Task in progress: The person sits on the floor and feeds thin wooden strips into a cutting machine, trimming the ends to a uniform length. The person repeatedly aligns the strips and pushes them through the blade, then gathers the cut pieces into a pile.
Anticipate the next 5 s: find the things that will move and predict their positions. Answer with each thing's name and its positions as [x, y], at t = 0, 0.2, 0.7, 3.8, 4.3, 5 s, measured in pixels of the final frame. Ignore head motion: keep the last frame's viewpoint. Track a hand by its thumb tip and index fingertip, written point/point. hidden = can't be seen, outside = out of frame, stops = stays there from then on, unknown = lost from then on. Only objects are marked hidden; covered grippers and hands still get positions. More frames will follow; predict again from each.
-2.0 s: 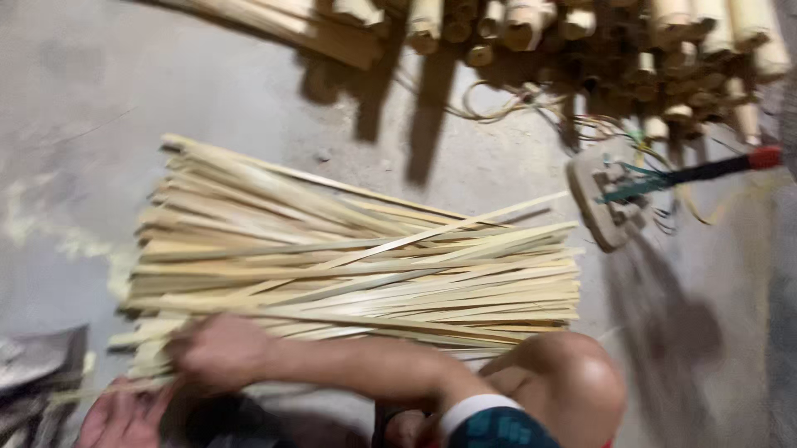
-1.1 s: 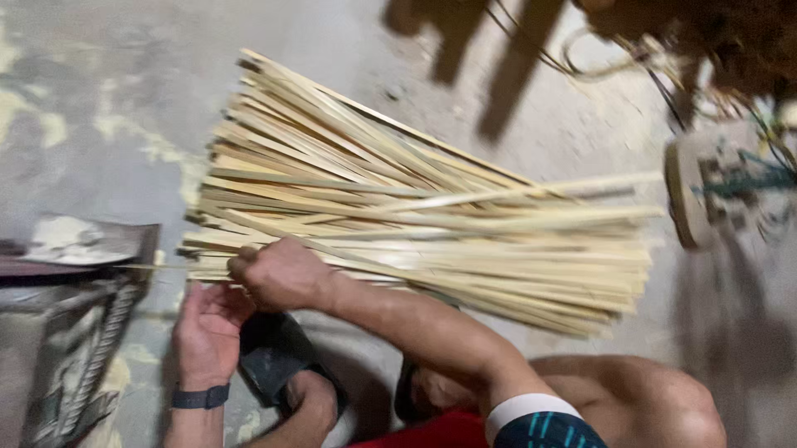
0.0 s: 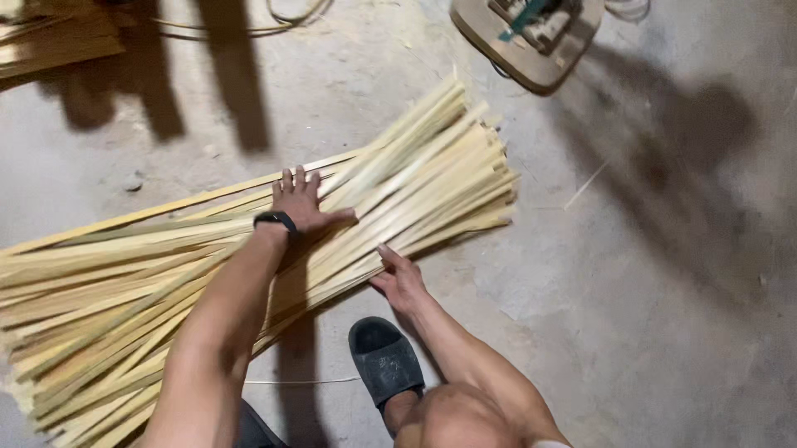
large pile of bamboo strips: [261, 261] [270, 251] [279, 249] hidden [299, 352] [329, 331]
left hand: [359, 220]/[316, 169] [362, 226]/[327, 166] [364, 220]/[317, 149] unknown

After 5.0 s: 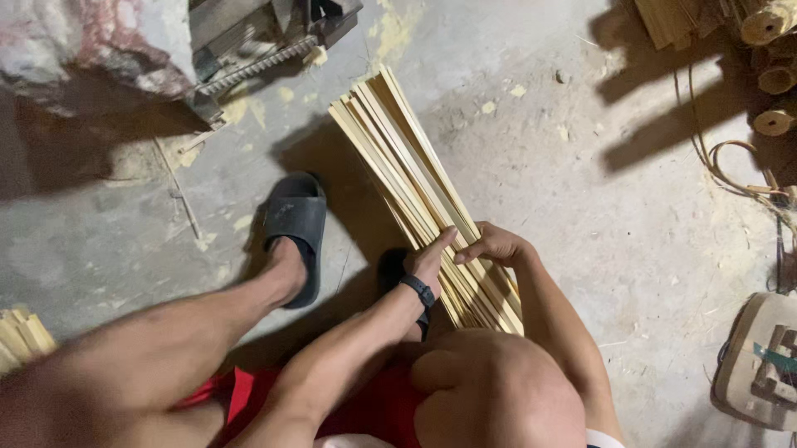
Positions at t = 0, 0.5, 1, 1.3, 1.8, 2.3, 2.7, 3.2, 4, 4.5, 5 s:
large pile of bamboo strips: [458, 255] [432, 251] [401, 271] [336, 210] stops
small bundle of bamboo strips: hidden hidden hidden [454, 193] [551, 208] [538, 237] [470, 220] [433, 202] [402, 194] [404, 197] [408, 202]
thin bamboo strip: hidden hidden hidden hidden hidden hidden hidden hidden [446, 150] [460, 142] [497, 137]
left hand: [456, 231]/[445, 235] [425, 243]/[414, 250] [391, 215]/[363, 203] [371, 175]/[349, 156] [596, 127]/[582, 120] [494, 78]/[495, 55] [390, 104]/[403, 102] [372, 120]/[379, 109] [355, 131]/[364, 126] [364, 129]/[368, 133] [361, 133]/[367, 133]
right hand: [458, 260]/[446, 237] [423, 231]/[449, 224] [411, 253]/[430, 242] [457, 225]/[459, 225] [517, 264]/[542, 224] [536, 270]/[559, 237] [470, 248]/[485, 226] [410, 157]/[412, 152] [386, 104]/[378, 93] [403, 107]/[398, 92] [389, 107]/[383, 92]

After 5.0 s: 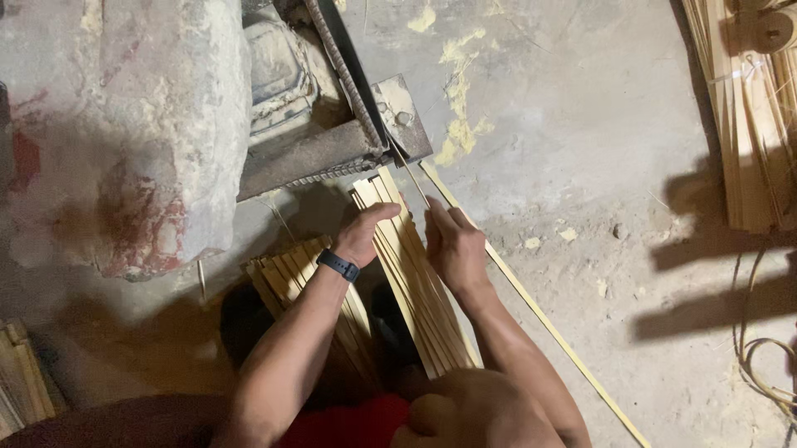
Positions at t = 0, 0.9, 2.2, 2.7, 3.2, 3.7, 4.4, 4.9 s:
thin bamboo strip: [483, 292] [546, 284] stops
thin bamboo strip: hidden [481, 290] [476, 308] [476, 308] [476, 308] hidden hidden hidden
thin bamboo strip: hidden hidden hidden [481, 285] [535, 292] stops
thin bamboo strip: hidden hidden hidden hidden hidden hidden [465, 271] [486, 287]
left hand: [395, 211]/[401, 205] [399, 212]/[409, 206] [394, 217]/[403, 195] [400, 221]/[404, 214] [406, 214]/[417, 208] [403, 208]/[412, 203] [395, 215]/[401, 211] [410, 210]/[418, 209]
right hand: [430, 218]/[428, 200] [430, 218]/[428, 204] [451, 221]/[445, 203] [435, 209]/[428, 187] [446, 224]/[442, 211] [432, 207]/[432, 188] [407, 201]/[414, 176] [442, 224]/[438, 215]

